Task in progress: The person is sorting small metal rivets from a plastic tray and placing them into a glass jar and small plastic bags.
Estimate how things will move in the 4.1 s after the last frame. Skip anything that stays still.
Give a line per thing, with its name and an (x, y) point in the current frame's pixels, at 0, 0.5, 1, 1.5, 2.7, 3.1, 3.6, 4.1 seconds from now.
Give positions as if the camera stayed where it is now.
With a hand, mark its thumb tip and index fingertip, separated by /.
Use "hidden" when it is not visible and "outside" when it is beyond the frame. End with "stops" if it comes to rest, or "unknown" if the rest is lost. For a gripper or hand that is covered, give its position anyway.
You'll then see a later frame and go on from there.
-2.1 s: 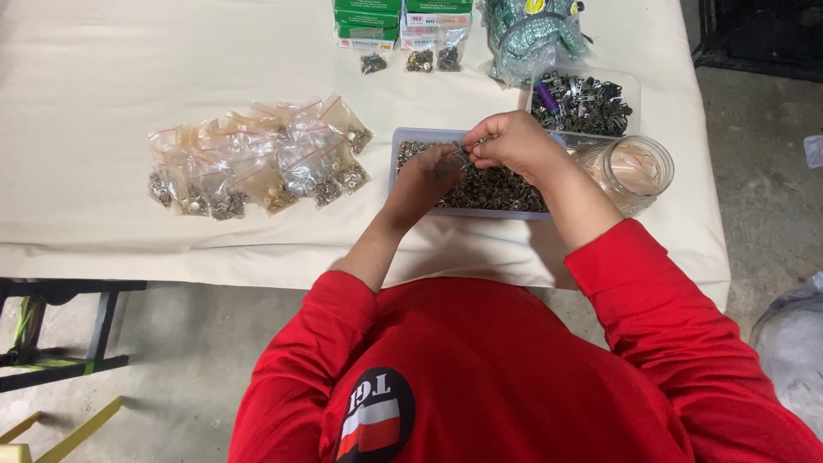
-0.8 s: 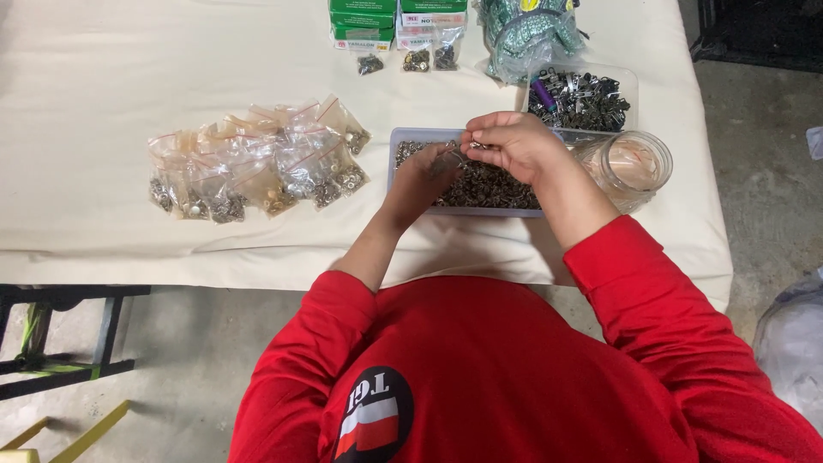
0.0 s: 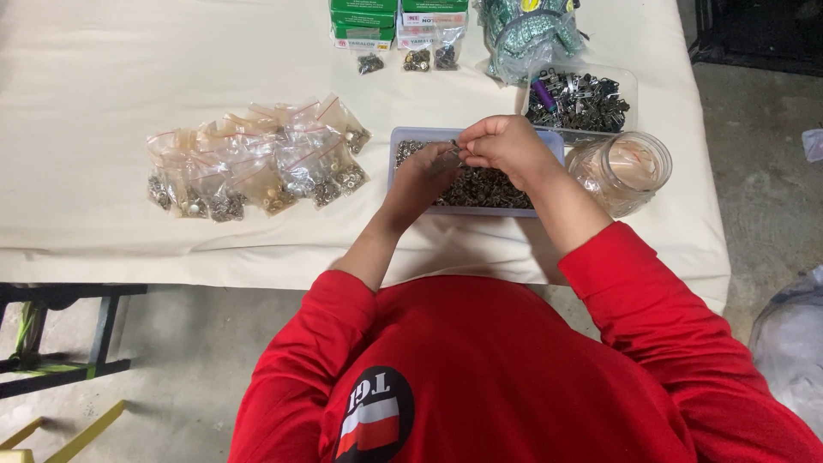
right hand: (470, 146)/(461, 138) (479, 150)/(466, 139) (472, 150)/(459, 137) (474, 147)/(462, 136) (490, 196)/(484, 183) (490, 174)/(488, 166) (470, 154)/(464, 151) (468, 155)/(460, 148)

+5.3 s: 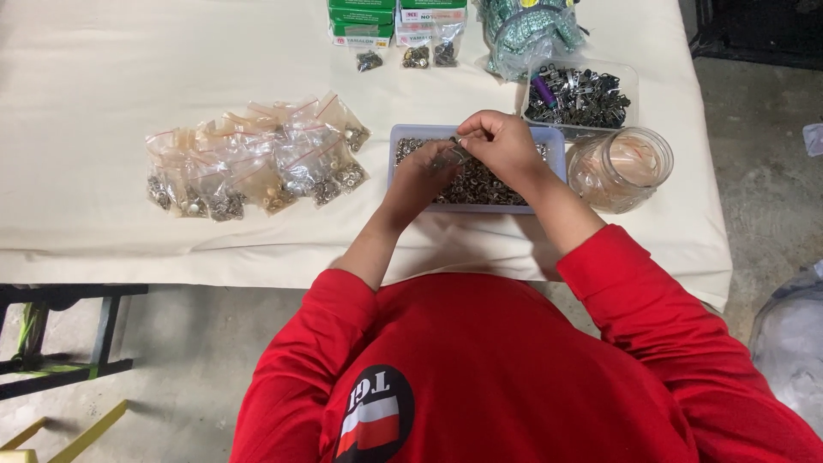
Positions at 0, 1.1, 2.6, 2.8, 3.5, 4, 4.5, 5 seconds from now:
small clear zip bag: (446, 157) (459, 161) (278, 179) (273, 175) (271, 187) stops
small clear zip bag: hidden hidden hidden hidden hidden (650, 156) (684, 115) (481, 171)
left hand: (462, 168)/(458, 144) (473, 189)/(479, 170) (292, 196)/(298, 180) (284, 192)/(287, 185) (273, 178)/(261, 151) (375, 168)/(379, 139) (441, 191)/(448, 172) (471, 185)/(479, 175)
right hand: (467, 140)/(460, 132) (469, 141)/(460, 134) (584, 209)/(574, 193) (626, 177)/(623, 165) (631, 170)/(619, 180) (661, 146)/(655, 155) (711, 123)/(700, 106) (485, 205)/(480, 202)

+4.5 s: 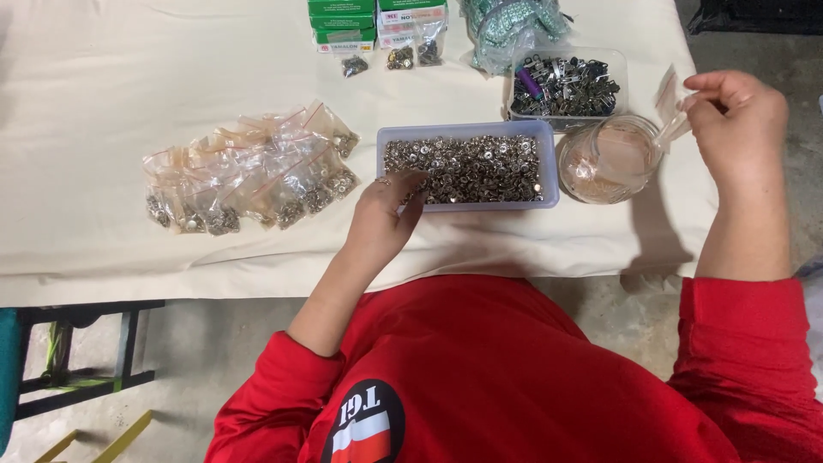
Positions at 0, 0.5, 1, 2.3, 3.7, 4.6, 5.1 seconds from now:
small clear zip bag: (669, 99) (462, 171) (437, 184) hidden (425, 168) stops
handful of small metal rivets: hidden hidden hidden hidden (476, 166) (449, 154) (450, 156)
left hand: (420, 195)/(426, 176) (453, 187)/(462, 175) (438, 189)/(429, 185) (452, 267)/(464, 244) (439, 179)/(426, 147) stops
right hand: (697, 106)/(685, 89) (467, 206)/(462, 203) (467, 185)/(457, 173) (446, 263)/(451, 275) (473, 161)/(467, 151) (446, 157)/(439, 147) (446, 157)/(441, 147)

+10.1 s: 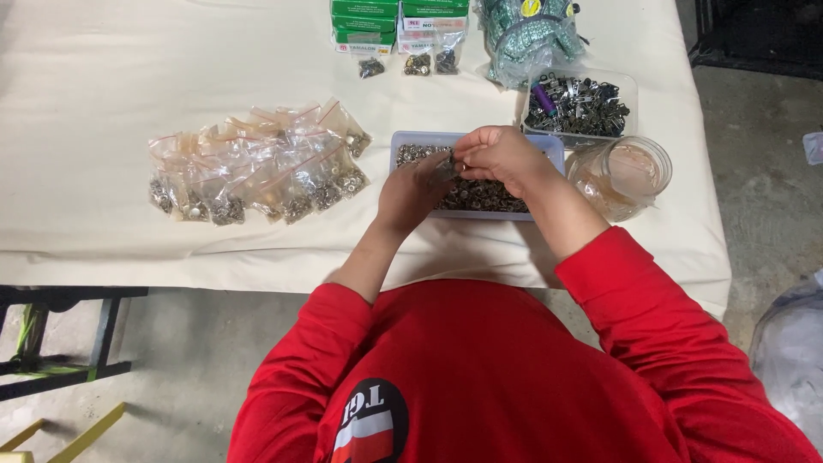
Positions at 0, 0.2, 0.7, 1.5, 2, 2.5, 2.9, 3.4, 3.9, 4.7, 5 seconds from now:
right hand: (468, 161)/(457, 148) (465, 162)/(453, 149) (467, 161)/(456, 149) (459, 160)/(446, 149) (473, 162)/(454, 147) (470, 157)/(454, 156) (477, 182)/(473, 167) (481, 166)/(470, 154) (451, 174)/(446, 160) (463, 164)/(452, 154) (455, 167)/(445, 159)

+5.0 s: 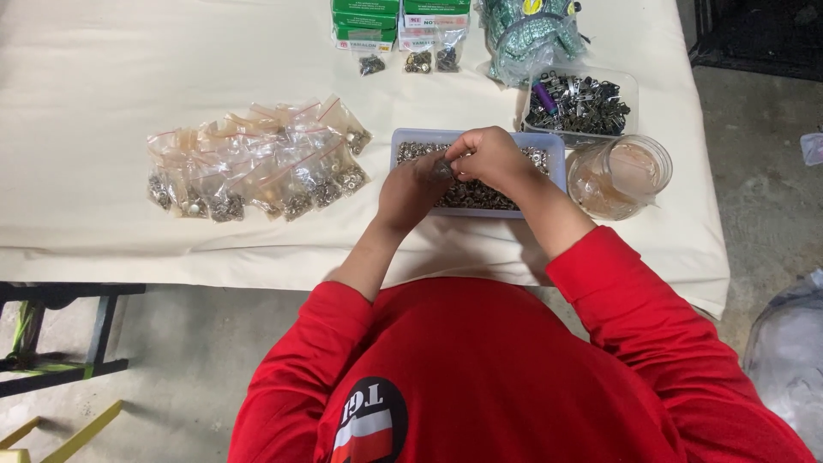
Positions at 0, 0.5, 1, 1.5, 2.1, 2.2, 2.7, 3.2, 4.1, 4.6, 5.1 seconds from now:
small clear zip bag: (438, 168) (439, 166) (439, 166) (440, 167) (439, 166) (441, 166) (446, 170) (447, 186) (443, 163) (353, 134) (355, 135)
left hand: (452, 177)/(446, 155) (452, 179)/(443, 154) (451, 178)/(445, 156) (451, 179)/(444, 154) (452, 179)/(445, 156) (453, 178)/(446, 153) (452, 170)/(451, 134) (448, 180)/(451, 149) (466, 190)/(465, 175) (346, 135)/(353, 131) (355, 150)/(336, 117)
right hand: (456, 165)/(446, 156) (460, 155)/(449, 146) (460, 158)/(448, 148) (457, 158)/(445, 148) (457, 158)/(443, 147) (464, 152)/(447, 149) (462, 163)/(461, 165) (478, 202)/(469, 193) (456, 160)/(462, 160) (483, 168)/(475, 155) (532, 173)/(522, 173)

